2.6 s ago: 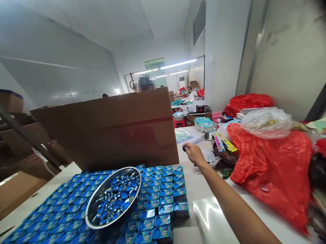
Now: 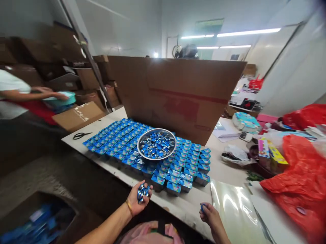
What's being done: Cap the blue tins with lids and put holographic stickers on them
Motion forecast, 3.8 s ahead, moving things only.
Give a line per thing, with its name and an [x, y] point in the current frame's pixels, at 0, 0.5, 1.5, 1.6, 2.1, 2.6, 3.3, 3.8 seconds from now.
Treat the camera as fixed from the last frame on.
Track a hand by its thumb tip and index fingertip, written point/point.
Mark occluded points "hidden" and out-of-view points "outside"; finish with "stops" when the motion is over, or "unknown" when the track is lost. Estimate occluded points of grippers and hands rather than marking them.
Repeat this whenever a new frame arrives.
handful of blue lids: [143, 193] [94, 191] [55, 166] [56, 157] [67, 140] [75, 139] [75, 141] [74, 136]
small round blue lid: [202, 209] [131, 192] [91, 144] hidden hidden hidden hidden hidden
left hand: [145, 182]/[145, 185] [97, 181]/[96, 184] [58, 161]/[57, 161] [59, 153]/[58, 154] [70, 137]/[68, 138] [80, 133]/[82, 136] [81, 137]/[82, 138] [77, 134]/[79, 134]
right hand: [202, 204]/[201, 204] [130, 191]/[131, 193] [90, 145]/[90, 145] [87, 141]/[88, 141] [90, 141]/[93, 139] [75, 135]/[77, 136] [88, 135]/[89, 135] [93, 138]/[97, 136]

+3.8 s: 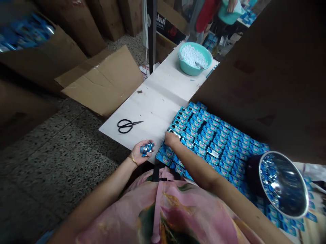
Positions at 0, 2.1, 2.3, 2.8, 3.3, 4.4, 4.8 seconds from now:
handful of blue lids: [147, 149] [156, 142] [157, 142] [157, 141] [154, 138] [157, 137] [162, 139]
left hand: [149, 142]/[152, 142] [159, 134]/[161, 135] unknown
right hand: [166, 142]/[166, 136] [164, 137]/[163, 134] [160, 144]/[157, 142] [174, 127]/[174, 127] [171, 131]/[172, 126] [167, 127]/[166, 123] [168, 132]/[165, 132]

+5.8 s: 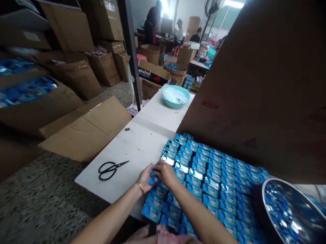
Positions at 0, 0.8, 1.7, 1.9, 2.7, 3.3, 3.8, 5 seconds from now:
handful of blue lids: [153, 178] [145, 173] [146, 175] [145, 173] [158, 172] [152, 168] [152, 162] [149, 179]
left hand: [155, 164]/[158, 166] [148, 166]/[150, 162] [151, 164]/[151, 164] [150, 162]/[151, 163] [163, 161]/[165, 162] [155, 160]/[156, 160] [155, 157]/[158, 153] [153, 171]/[154, 169]

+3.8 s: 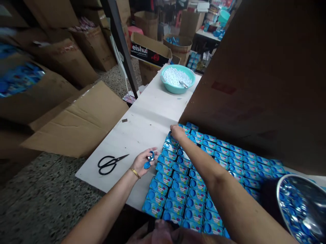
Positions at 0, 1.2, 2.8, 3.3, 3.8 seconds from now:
steel bowl of blue lids: [302, 210] [302, 210] outside outside outside
handful of blue lids: [149, 160] [146, 180] hidden hidden hidden
left hand: [153, 154]/[156, 149] [151, 171]/[152, 168] unknown
right hand: [170, 134]/[171, 131] [179, 138]/[179, 133] outside outside outside

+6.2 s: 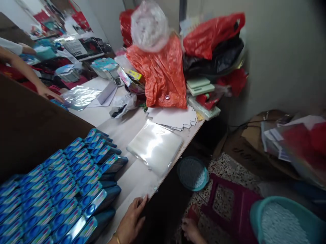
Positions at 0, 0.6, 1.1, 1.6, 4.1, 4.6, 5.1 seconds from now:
stack of clear plastic bags: [155, 146] [155, 146] [153, 147] [155, 149] [154, 160] stops
holographic sticker sheet: hidden hidden hidden hidden outside [56, 122] [43, 240]
silver gridded sticker sheet: hidden hidden hidden hidden outside [161, 79] [103, 163]
left hand: [146, 215]/[148, 196] [118, 214]/[126, 198] [134, 172]/[137, 171] unknown
right hand: [180, 219]/[183, 221] [181, 145]/[181, 141] [175, 138]/[175, 135] [174, 142]/[175, 142] outside [137, 192]/[107, 178] outside

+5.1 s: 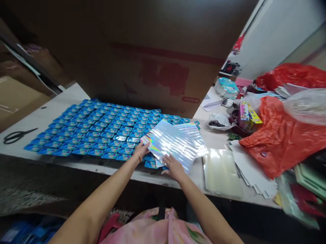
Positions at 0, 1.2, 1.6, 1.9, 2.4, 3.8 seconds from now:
holographic sticker sheet: [171, 146] [124, 150] [94, 149] [95, 142] [93, 137] [66, 131]
silver gridded sticker sheet: [194, 139] [183, 145] stops
left hand: [151, 141]/[150, 142] [103, 127]/[106, 126] [82, 127]/[88, 125] [87, 123]/[90, 123] [80, 117]/[85, 120] [55, 119]/[61, 121]
right hand: [163, 171]/[162, 157] [117, 128]/[115, 123] [97, 125]/[99, 126] [94, 124]/[96, 126] [88, 121]/[82, 118] [61, 118]/[60, 116]

